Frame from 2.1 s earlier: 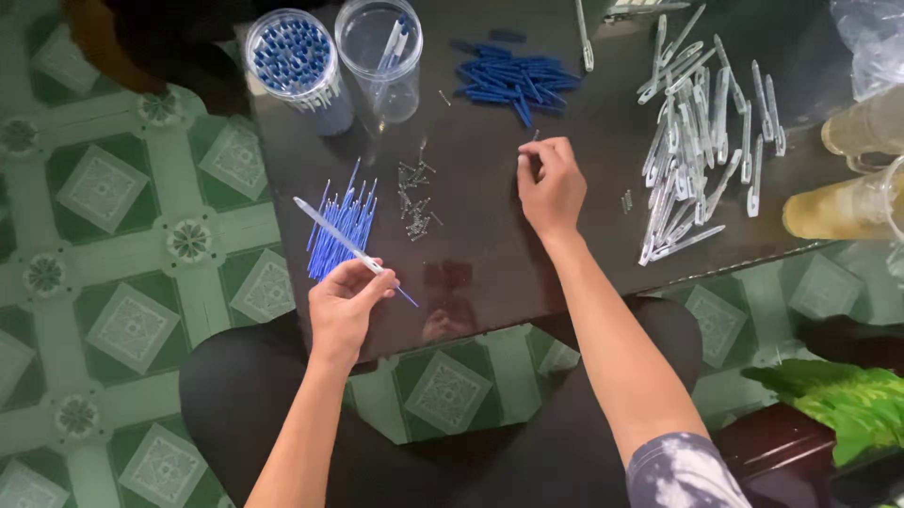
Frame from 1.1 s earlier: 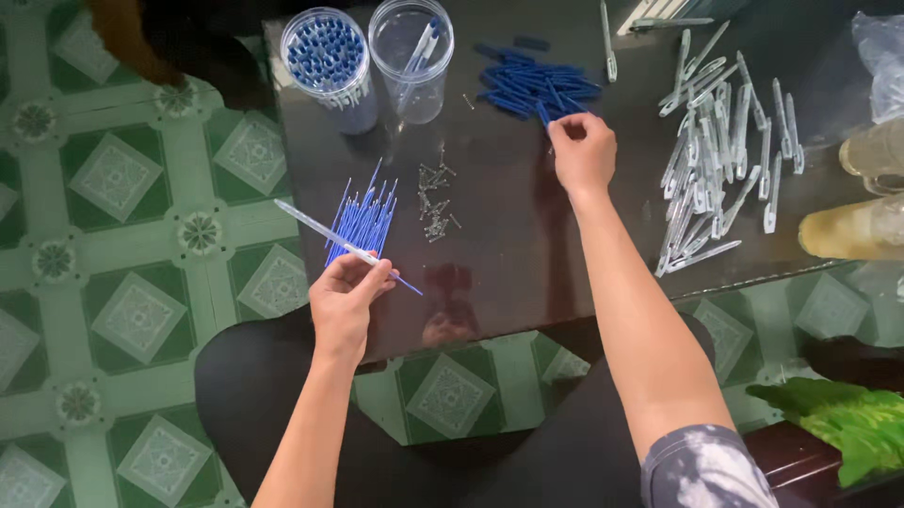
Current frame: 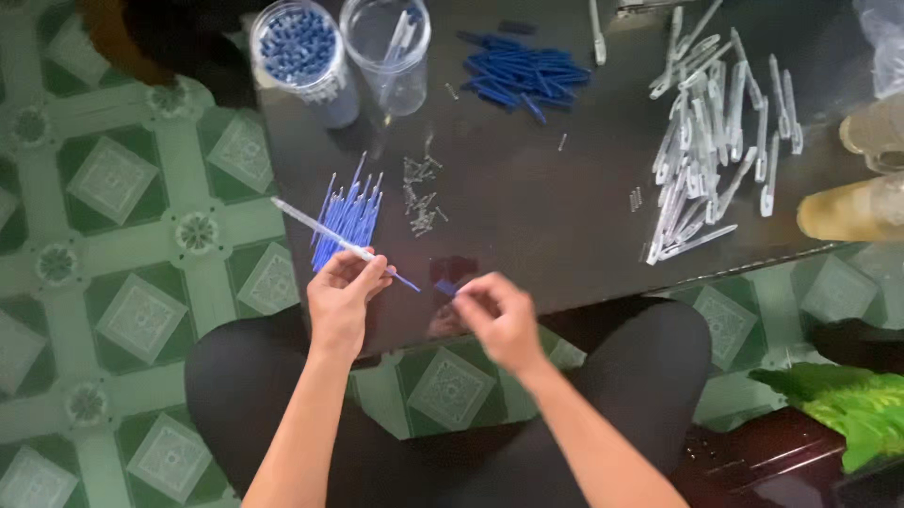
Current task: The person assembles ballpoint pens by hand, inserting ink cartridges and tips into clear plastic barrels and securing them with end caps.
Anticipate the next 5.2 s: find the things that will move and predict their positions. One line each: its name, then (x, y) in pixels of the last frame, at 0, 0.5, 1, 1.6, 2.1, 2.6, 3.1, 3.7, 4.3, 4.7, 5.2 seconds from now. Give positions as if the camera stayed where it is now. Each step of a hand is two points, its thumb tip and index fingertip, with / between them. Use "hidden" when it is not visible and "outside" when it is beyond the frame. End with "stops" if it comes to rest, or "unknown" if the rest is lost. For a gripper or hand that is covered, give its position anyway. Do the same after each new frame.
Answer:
clear pen barrel with blue refill: (325, 231) (321, 233) (317, 233) (342, 248) (386, 281) (401, 275) (394, 262) (399, 261) (399, 272) (396, 278) (394, 279)
left hand: (383, 260)/(372, 251) (377, 257)/(369, 250) (376, 259)/(368, 252) (400, 272)/(390, 266) (435, 302)/(422, 293) (438, 301)/(431, 293) (417, 282)/(423, 281) (425, 288)/(429, 285) (405, 274)/(411, 266) (393, 270)/(403, 269) (395, 269)/(399, 280)
right hand: (461, 294)/(462, 288) (440, 300)/(444, 295) (440, 299)/(445, 297) (439, 300)/(444, 298) (439, 311)/(441, 305) (437, 310)/(438, 303) (440, 311)/(430, 297) (437, 302)/(433, 297) stops

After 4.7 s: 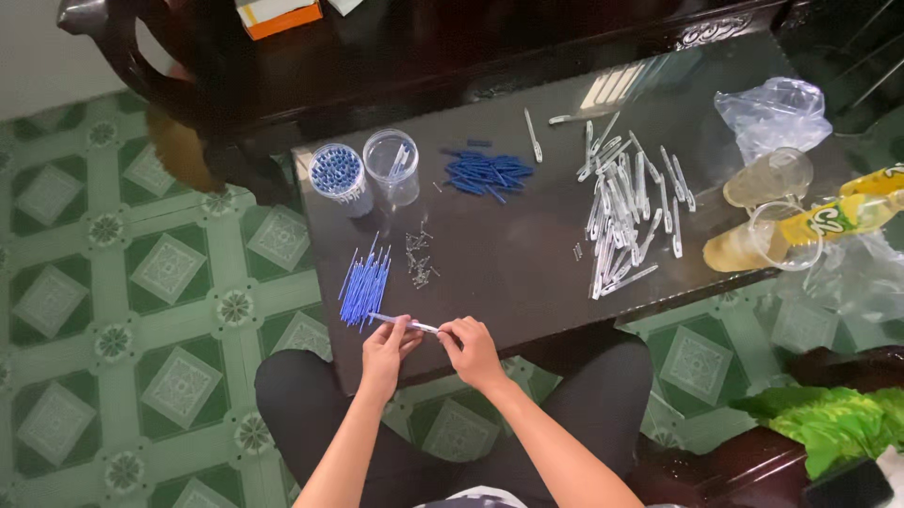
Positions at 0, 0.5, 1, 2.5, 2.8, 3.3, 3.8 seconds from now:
clear pen barrel with blue refill: (404, 323) (403, 323) (404, 321) (405, 317) (362, 211) hidden hidden
left hand: (402, 317)/(409, 318) (403, 316)/(407, 325) (402, 316)/(409, 316) (430, 328)/(428, 323) (364, 246)/(366, 237) (424, 208)/(408, 223) (429, 336)/(411, 360)
right hand: (437, 333)/(438, 338) (435, 333)/(439, 335) (434, 332)/(438, 335) (435, 338)/(438, 337) (470, 305)/(467, 311) (461, 307)/(462, 315) (587, 213)/(580, 226)

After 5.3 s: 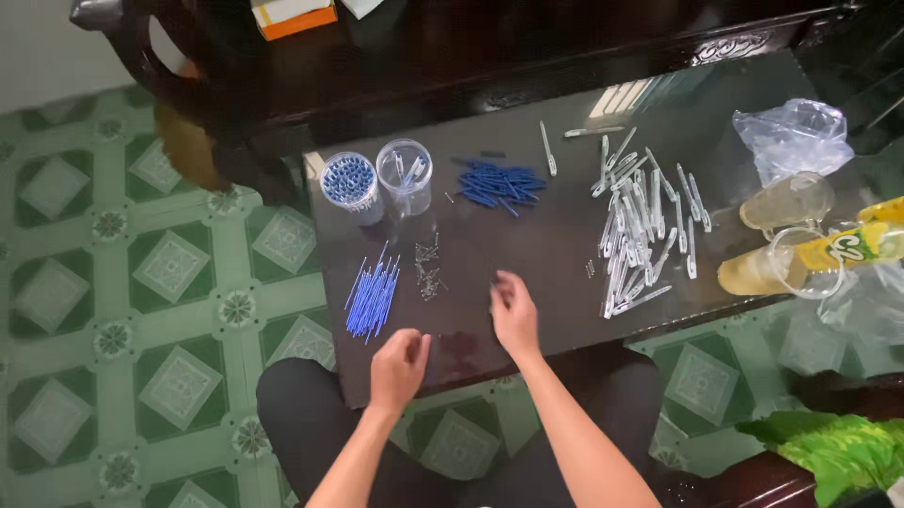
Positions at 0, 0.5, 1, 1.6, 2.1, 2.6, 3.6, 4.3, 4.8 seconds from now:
blue ink refill: hidden hidden (355, 272) (450, 341) (447, 351) (446, 357) (449, 361) (448, 371) (457, 390)
clear pen barrel: (547, 148) (547, 148) (547, 148) (547, 148) (547, 148) (547, 148) (488, 309) (471, 320) (459, 345)
left hand: (424, 338)/(418, 348) (354, 278)/(352, 276) (355, 278)/(357, 279) (446, 350)/(451, 341) (451, 350)/(452, 337) (445, 352)/(447, 346) (451, 355)/(452, 351) (455, 362)/(453, 354) (454, 386)/(456, 361)
right hand: (494, 290)/(495, 277) (506, 310)/(502, 303) (502, 306)/(504, 298) (465, 319)/(465, 311) (450, 336)/(452, 327) (530, 206)/(532, 207) (479, 319)/(482, 314) (464, 333)/(468, 321) (456, 361)/(459, 362)

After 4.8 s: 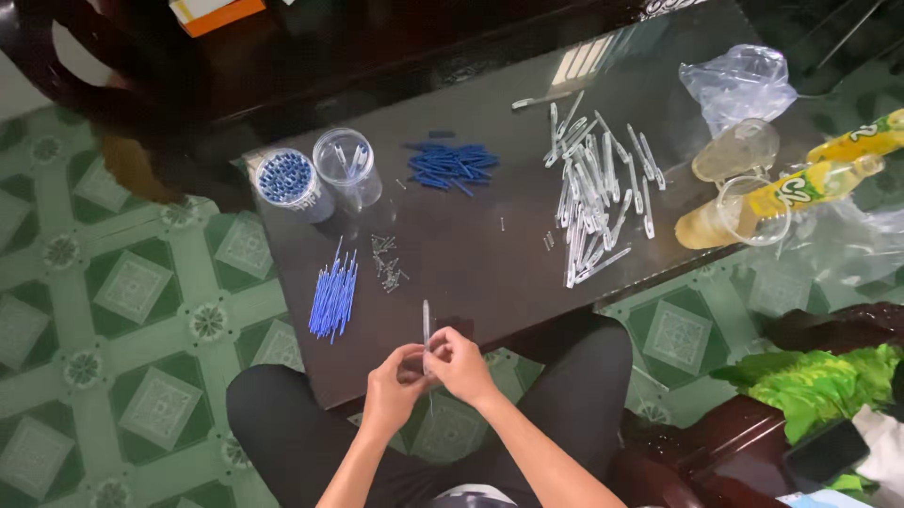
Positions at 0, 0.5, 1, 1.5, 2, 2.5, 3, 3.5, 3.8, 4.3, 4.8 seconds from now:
blue ink refill: (429, 381) (395, 363) (390, 369) (392, 366) (396, 362) (388, 362) (383, 363) (387, 367) (389, 367) hidden hidden
clear pen barrel: (427, 336) (359, 338) (348, 343) (351, 340) (345, 341) (331, 341) (322, 342) (324, 340) (338, 337) (357, 353) (368, 354)
blue pen end cap: (463, 188) (463, 188) (463, 188) (460, 274) (442, 362) (431, 360) (422, 383) (420, 385) (412, 380) (413, 373) (422, 368)
left hand: (426, 377)/(426, 352) (387, 355)/(379, 334) (379, 361)/(372, 344) (383, 357)/(375, 340) (385, 355)/(370, 336) (375, 356)/(357, 336) (367, 355)/(350, 334) (368, 356)/(350, 332) (385, 360)/(370, 333) (380, 355)/(391, 348) (392, 355)/(405, 346)
right hand: (425, 352)/(429, 353) (480, 266)/(476, 269) (462, 198)/(468, 189) (466, 282)/(464, 272) (440, 365)/(442, 359) (429, 364)/(427, 360) (423, 387)/(419, 382) (426, 389)/(417, 384) (422, 388)/(414, 379) (420, 377)/(420, 372) (427, 374)/(426, 371)

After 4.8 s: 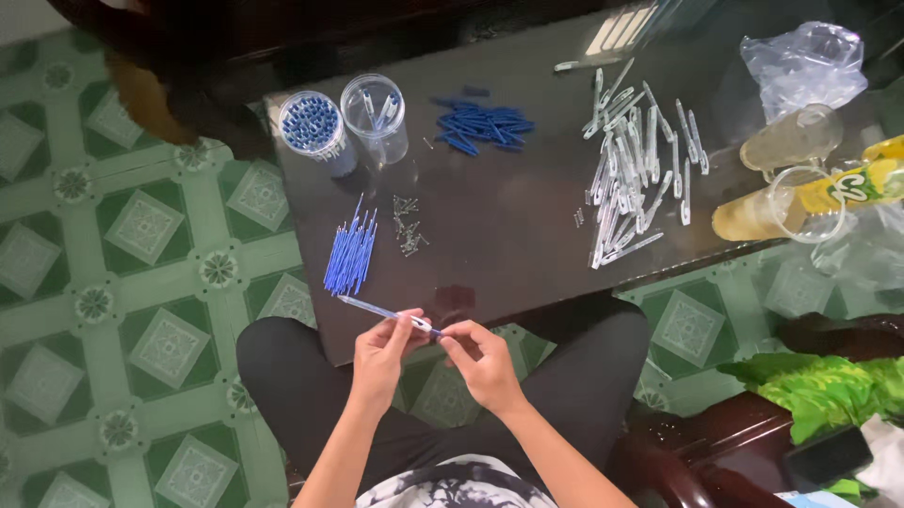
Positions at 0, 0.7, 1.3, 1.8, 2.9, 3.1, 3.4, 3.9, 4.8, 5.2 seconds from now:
clear pen barrel: (386, 313) (394, 318) (388, 313) (291, 155) hidden hidden hidden hidden hidden hidden
clear pen barrel: hidden hidden hidden hidden hidden (605, 145) (571, 200) (472, 316) (433, 238) (450, 238)
left hand: (408, 317)/(421, 310) (435, 327)/(434, 312) (428, 326)/(428, 314) (314, 138)/(316, 153) (382, 311)/(385, 304) (390, 316)/(392, 309) (346, 297)/(346, 296) (324, 254)/(320, 254) (383, 340)/(385, 336) (390, 337)/(396, 328)
right hand: (442, 340)/(441, 336) (444, 331)/(443, 330) (439, 335)/(436, 341) (510, 265)/(508, 269) (602, 158)/(613, 153) (604, 164)/(609, 169) (570, 229)/(575, 226) (472, 339)/(469, 324) (428, 253)/(438, 260) (433, 247)/(435, 254)

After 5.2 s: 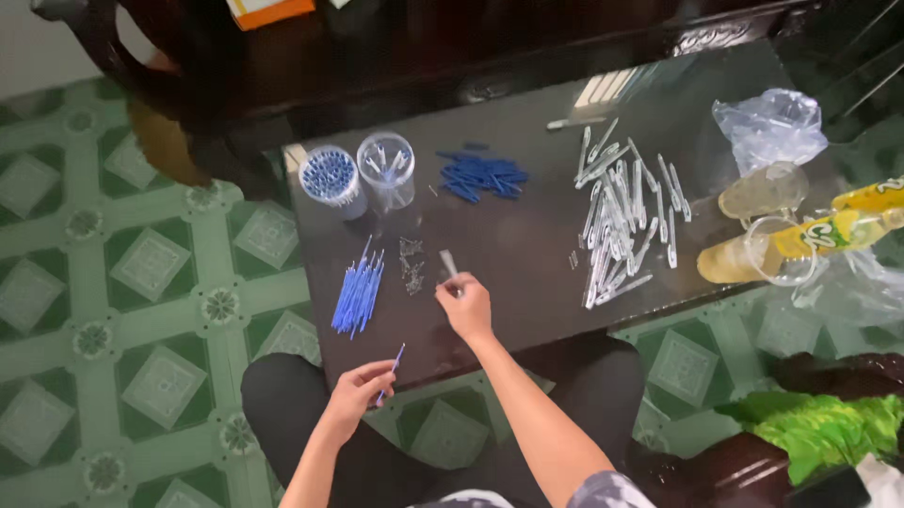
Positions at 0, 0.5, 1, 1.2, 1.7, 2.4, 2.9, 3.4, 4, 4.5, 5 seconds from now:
clear pen barrel: (453, 275) (478, 335) (469, 337) (473, 337) (460, 345) (468, 338) (461, 343) (442, 355) (387, 348) (354, 334) (356, 336)
blue ink refill: (391, 373) (429, 371) (428, 372) (429, 370) (428, 375) (444, 381) (442, 385) (434, 403) (414, 392) (394, 367) (407, 359)
blue pen end cap: hidden hidden hidden hidden hidden (506, 192) (506, 192) (506, 192) (506, 192) (479, 274) (447, 373)
left hand: (393, 372)/(400, 363) (422, 379)/(432, 375) (422, 381)/(431, 376) (422, 381)/(432, 377) (426, 379)/(432, 366) (437, 395)/(440, 393) (438, 393)/(442, 388) (439, 392)/(441, 381) (409, 376)/(412, 368) (384, 357)/(386, 349) (393, 350)/(393, 344)
right hand: (437, 284)/(439, 291) (452, 345)/(447, 340) (445, 347)/(440, 344) (446, 346)/(442, 342) (434, 358)/(432, 359) (466, 336)/(459, 337) (457, 340)/(455, 343) (432, 359)/(437, 363) (510, 212)/(511, 198) (500, 250)/(497, 253) (455, 383)/(455, 388)

